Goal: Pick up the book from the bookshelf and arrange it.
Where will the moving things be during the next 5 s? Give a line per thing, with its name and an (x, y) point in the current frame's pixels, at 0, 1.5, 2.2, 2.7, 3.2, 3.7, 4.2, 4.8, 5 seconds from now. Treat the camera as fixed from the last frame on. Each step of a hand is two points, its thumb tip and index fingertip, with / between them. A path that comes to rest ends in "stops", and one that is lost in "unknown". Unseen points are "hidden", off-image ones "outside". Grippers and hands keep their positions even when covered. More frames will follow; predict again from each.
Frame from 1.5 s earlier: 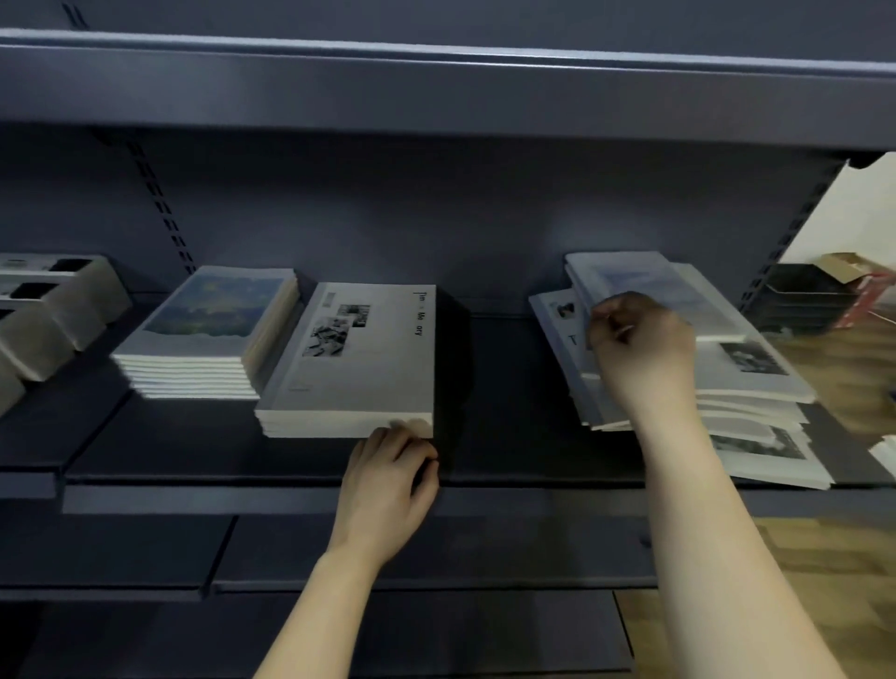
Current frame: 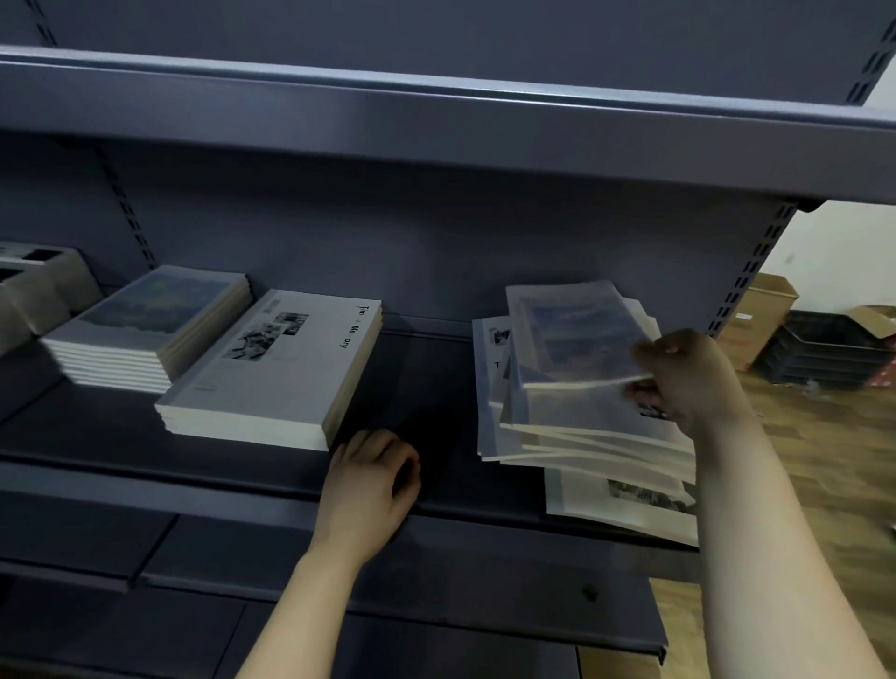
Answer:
small blue illustrated notebook: (578, 333) (172, 345) (133, 324) (129, 308) (137, 302) (134, 301) (146, 302) stops
left hand: (410, 471)/(410, 471) (128, 457)/(143, 453) (91, 423)/(98, 425) (94, 424)/(99, 421) (96, 423)/(101, 420) (96, 423)/(103, 420) (97, 422)/(102, 421) (129, 411)/(141, 407) (161, 414)/(166, 407)
right hand: (640, 348)/(640, 360) (211, 353)/(234, 352) (176, 351)/(172, 353) (159, 334)/(156, 342) (160, 328)/(160, 329) (159, 326)/(151, 321) (160, 328)/(167, 334) (231, 330)/(231, 329) (304, 327)/(310, 320)

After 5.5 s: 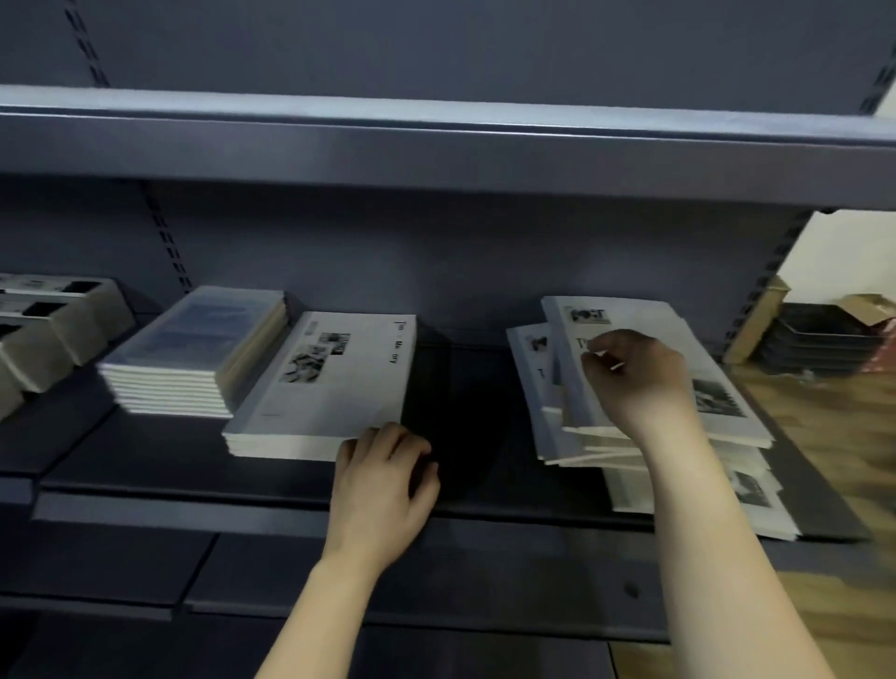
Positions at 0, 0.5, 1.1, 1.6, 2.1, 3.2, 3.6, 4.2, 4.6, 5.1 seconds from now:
Time & Memory book with blue spine: (647, 343) (647, 343) (633, 364) (608, 373) (483, 389) (361, 388) (367, 378) (360, 371) stops
left hand: (430, 468)/(422, 460) (491, 477)/(476, 473) (488, 478)/(475, 466) (506, 418)/(523, 428) (440, 443)/(429, 415) (195, 430)/(198, 436) (205, 446)/(213, 450) stops
right hand: (591, 350)/(587, 342) (722, 404)/(730, 411) (720, 403)/(746, 430) (726, 417)/(738, 413) (610, 447)/(590, 439) (387, 393)/(375, 394) (380, 401)/(386, 402) (359, 432)/(384, 397) (359, 445)/(385, 394) (358, 445)/(381, 397)

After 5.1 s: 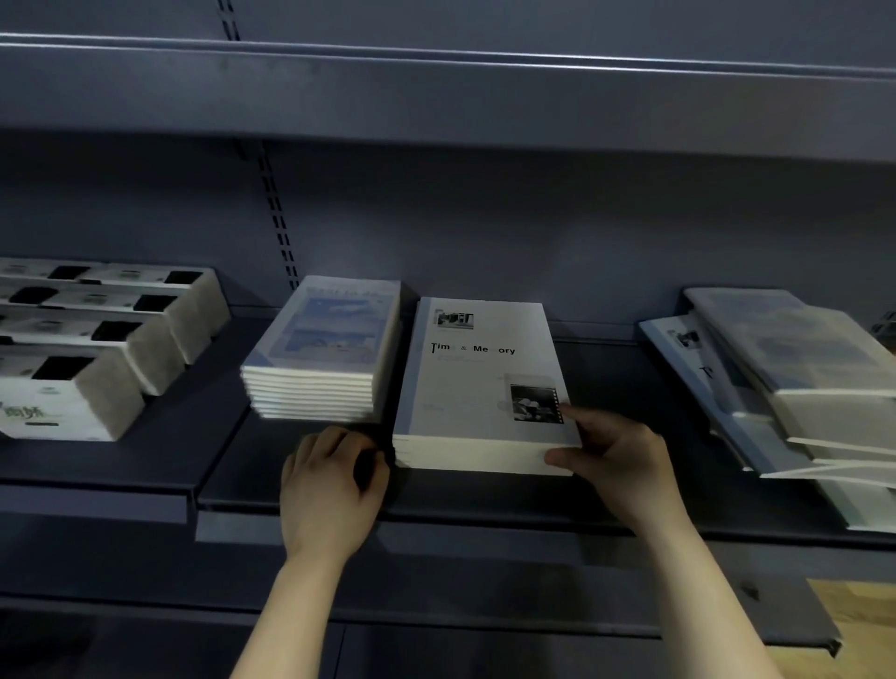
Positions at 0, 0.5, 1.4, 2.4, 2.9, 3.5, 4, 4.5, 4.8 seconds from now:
small blue Fine Day notebook: (787, 340) (787, 340) (787, 340) (804, 346) (788, 362) (588, 382) (387, 360) (350, 341) (337, 345)
left hand: (376, 458)/(369, 461) (370, 455)/(374, 454) (660, 435)/(638, 424) (689, 457)/(666, 451) (700, 429)/(707, 413) (618, 434)/(575, 403) (306, 397)/(311, 388) (263, 434)/(262, 444) (264, 436)/(263, 448)
right hand: (548, 457)/(560, 401) (543, 440)/(556, 396) (892, 380)/(880, 379) outside outside (684, 415)/(674, 414) (450, 402)/(446, 383) (392, 361)/(398, 351) (358, 404)/(371, 376)

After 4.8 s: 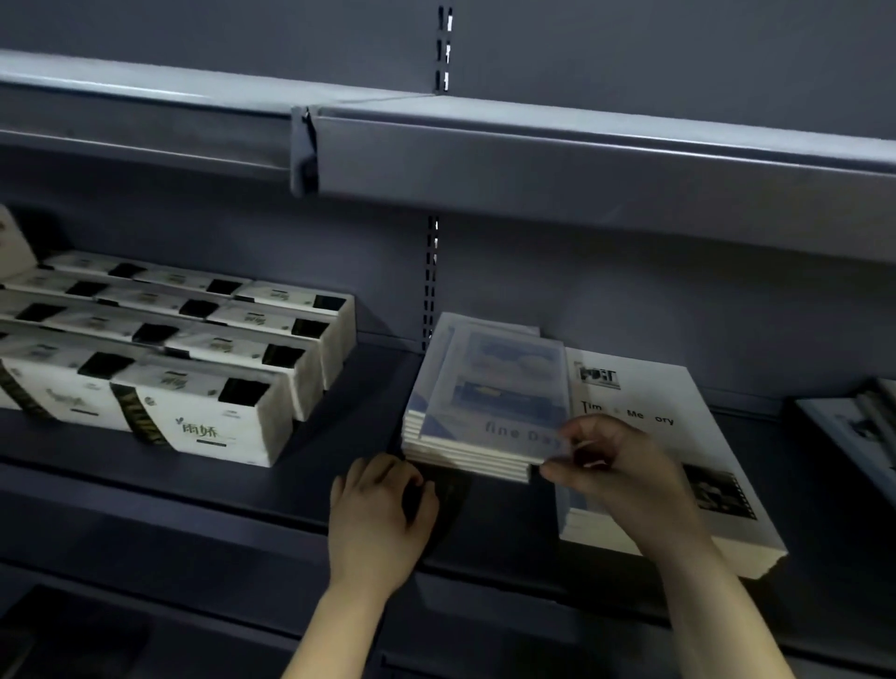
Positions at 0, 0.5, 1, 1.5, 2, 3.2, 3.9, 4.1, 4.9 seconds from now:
small blue Fine Day notebook: (496, 395) (483, 367) stops
Time & Memory book with beige spine: outside outside outside outside outside outside outside outside (869, 465)
left hand: (425, 486)/(416, 495) (425, 485)/(415, 495) (425, 484)/(416, 492) (425, 489)/(416, 494) (463, 516)/(455, 521) outside/(889, 597) outside/(872, 593) outside/(869, 592) outside/(869, 636)
right hand: (540, 470)/(553, 440) (516, 432)/(533, 416) (520, 437)/(530, 414) (518, 438)/(533, 411) (579, 424)/(574, 413) outside outside outside outside

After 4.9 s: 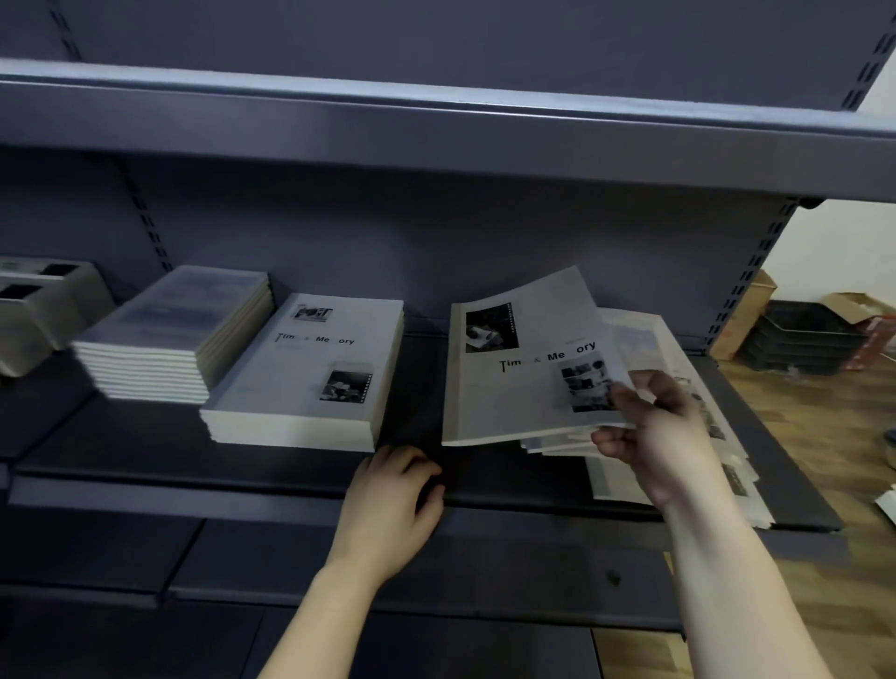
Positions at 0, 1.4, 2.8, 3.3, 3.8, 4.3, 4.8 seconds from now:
Time & Memory book with beige spine: (532, 364) (325, 355) (312, 345) stops
small sunset cover notebook: (634, 347) (634, 347) (634, 347) (634, 347) (617, 354) (579, 336) (409, 336)
left hand: (437, 487)/(437, 479) (257, 484)/(267, 472) (447, 482)/(454, 474) (470, 461)/(470, 456) (473, 458)/(469, 454) (466, 458)/(464, 455) (317, 484)/(315, 488)
right hand: (617, 388)/(627, 381) (351, 387)/(367, 395) (615, 387)/(613, 389) (630, 371)/(669, 406) (653, 374)/(666, 403) (641, 364)/(647, 367) (463, 355)/(459, 355)

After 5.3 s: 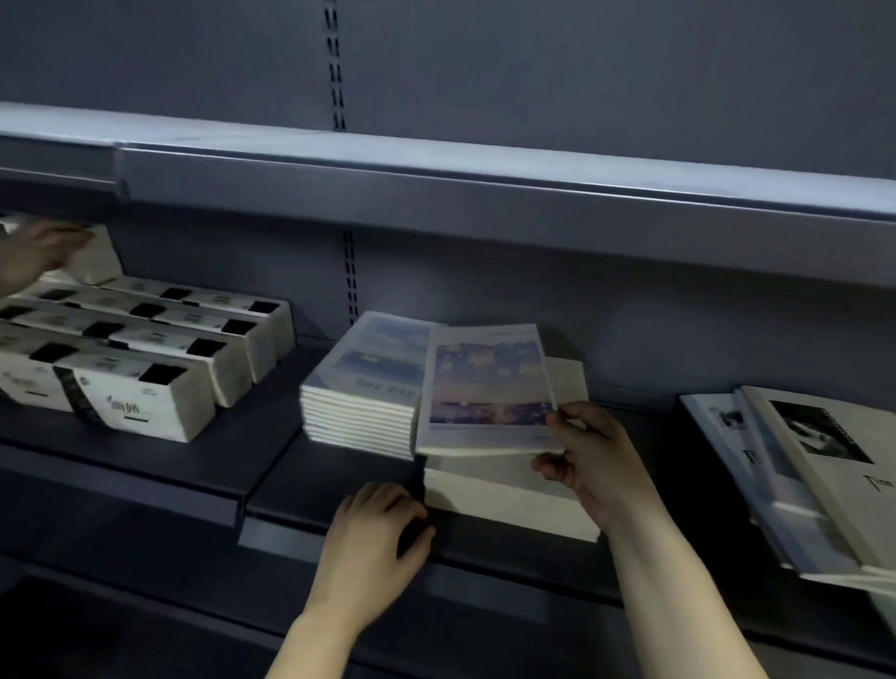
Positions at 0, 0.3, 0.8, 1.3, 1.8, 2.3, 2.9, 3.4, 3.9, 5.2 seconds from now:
small sunset cover notebook: (486, 389) (448, 384) (407, 365) (384, 352) stops
Time & Memory book with beige spine: (843, 469) (843, 469) (843, 469) (843, 469) (843, 469) (843, 469) (843, 469) (843, 469) (843, 469) (880, 489)
left hand: (428, 533)/(424, 530) (397, 511)/(390, 504) (385, 494)/(376, 487) (387, 491)/(376, 486) (384, 494)/(376, 488) (417, 488)/(420, 476) (660, 559)/(645, 540) (772, 598)/(747, 582) (763, 584)/(732, 570) (762, 589)/(729, 568)
right hand: (548, 416)/(545, 421) (493, 404)/(489, 406) (443, 381)/(446, 406) (410, 375)/(416, 388) (410, 373)/(415, 394) (503, 406)/(496, 402) (790, 480)/(771, 473) outside outside outside

